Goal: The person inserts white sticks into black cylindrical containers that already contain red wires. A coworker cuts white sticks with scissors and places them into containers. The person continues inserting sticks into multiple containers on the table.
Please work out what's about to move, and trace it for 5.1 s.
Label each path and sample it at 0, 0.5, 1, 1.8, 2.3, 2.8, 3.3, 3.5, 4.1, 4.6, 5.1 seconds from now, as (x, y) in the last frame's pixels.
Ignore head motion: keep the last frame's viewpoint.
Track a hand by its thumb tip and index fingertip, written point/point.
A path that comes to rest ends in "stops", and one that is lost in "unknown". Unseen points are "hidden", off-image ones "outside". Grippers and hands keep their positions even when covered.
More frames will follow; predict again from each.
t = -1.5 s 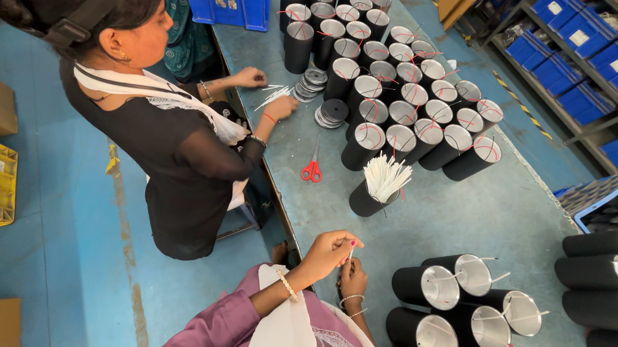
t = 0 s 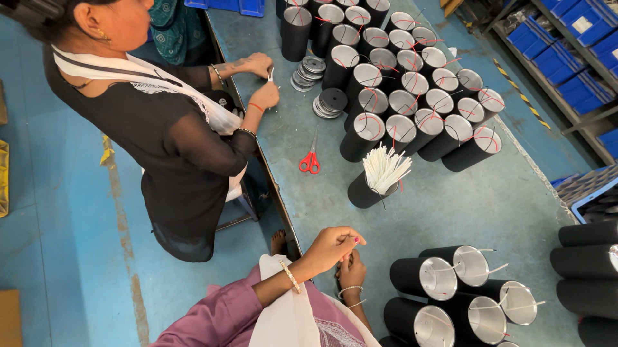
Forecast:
black cylindrical container with wires: (363, 137) (363, 137) (363, 137) (363, 137) (363, 137) (368, 140) (363, 149) (339, 161) (340, 263) (357, 267) (357, 266)
black cylindrical container with wires: (368, 107) (368, 107) (368, 107) (368, 107) (368, 107) (368, 107) (367, 114) (349, 123) (371, 231) (386, 240) (386, 240)
small bunch of white sticks: (350, 251) (348, 250) (348, 248) (349, 248) (349, 244) (353, 249) (357, 260) (357, 260) (373, 289) (394, 309) (402, 280)
left hand: (355, 241)/(362, 244) (352, 239)/(360, 243) (350, 240)/(359, 243) (350, 241)/(358, 243) (342, 230)/(349, 233) (369, 136)/(369, 108) (365, 128)/(366, 124) (337, 142)/(342, 135) (345, 243)/(352, 241) (365, 251)/(374, 247) (357, 258)/(362, 254)
right hand: (343, 246)/(341, 247) (343, 245)/(340, 248) (343, 246)/(341, 249) (342, 246)/(340, 249) (343, 248)/(340, 252) (348, 250)/(343, 255) (353, 260)/(349, 265) (354, 259)/(351, 264) (369, 297)/(362, 292) (395, 315)/(391, 310) (405, 279)/(400, 276)

